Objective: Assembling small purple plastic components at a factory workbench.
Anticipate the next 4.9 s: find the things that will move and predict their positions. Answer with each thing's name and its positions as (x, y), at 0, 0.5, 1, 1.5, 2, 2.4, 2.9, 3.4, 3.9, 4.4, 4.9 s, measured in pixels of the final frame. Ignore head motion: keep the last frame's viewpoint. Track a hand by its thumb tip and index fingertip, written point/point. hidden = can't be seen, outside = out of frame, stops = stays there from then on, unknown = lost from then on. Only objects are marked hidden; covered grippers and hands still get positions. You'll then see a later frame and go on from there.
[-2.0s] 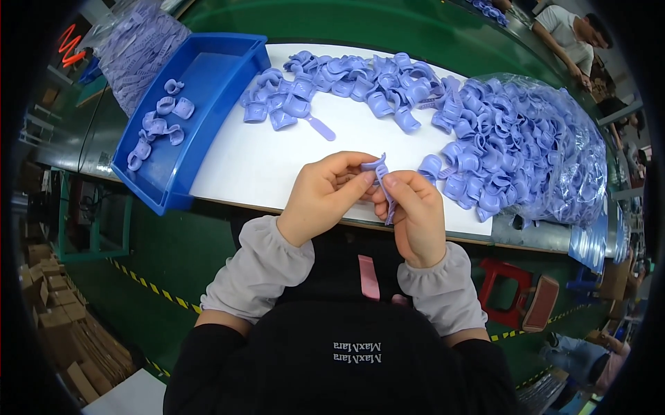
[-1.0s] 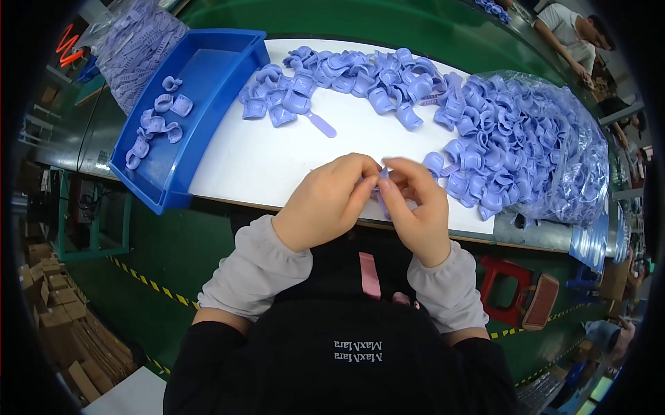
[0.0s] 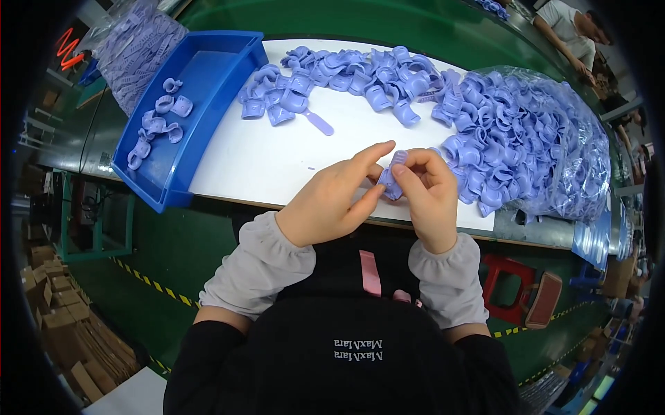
purple curved plastic shell: (391, 184) (385, 168) (382, 164) (384, 168) (391, 195) (395, 193) (381, 156) (381, 166) (377, 169) (379, 164) (377, 170)
purple ribbed plastic strap: (398, 161) (392, 156) (385, 161) (385, 167) (390, 197) (395, 197) (389, 182) (379, 187) (380, 180) stops
left hand: (374, 191)/(387, 144) (382, 185)/(380, 176) (371, 174)/(371, 158) (370, 176)/(382, 152) (370, 191)/(393, 180) (375, 199)/(393, 187) (351, 169)/(357, 173) (367, 184)/(370, 173) (361, 188)/(370, 178) (373, 188)/(372, 182) (373, 179)/(376, 180)
right hand: (396, 169)/(396, 165) (392, 169)/(392, 165) (387, 176)/(385, 180) (395, 176)/(397, 172) (405, 180)/(395, 184) (412, 157)/(411, 160) (396, 180)/(395, 170) (380, 196)/(382, 192) (387, 182)/(387, 188) (391, 176)/(385, 179) (381, 186)/(388, 156)

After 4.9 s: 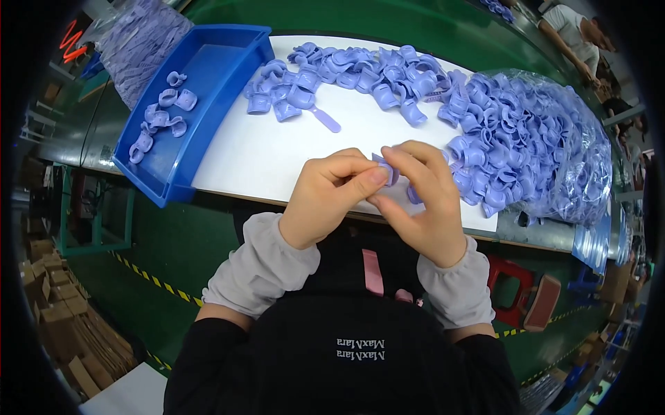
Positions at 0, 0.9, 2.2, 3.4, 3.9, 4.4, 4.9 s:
purple curved plastic shell: (386, 169) (198, 86) hidden hidden hidden hidden hidden
purple ribbed plastic strap: (390, 176) (198, 91) hidden hidden hidden hidden hidden
purple curved plastic shell: (415, 194) (415, 194) (406, 143) (369, 168) (371, 181) (372, 195) (377, 175)
purple ribbed plastic strap: (326, 119) (326, 119) (479, 174) (382, 200) (385, 206) (382, 218) (375, 191)
left hand: (381, 177)/(384, 178) (192, 100)/(199, 99) (404, 149)/(403, 129) (357, 177)/(370, 163) (360, 177)/(367, 181) (362, 198)/(364, 200) (363, 189)/(364, 178)
right hand: (389, 184)/(397, 155) (421, 197)/(427, 159) (491, 147)/(464, 134) (381, 174)/(371, 184) (380, 181)/(374, 192) (374, 203)/(373, 208) (375, 200)/(376, 190)

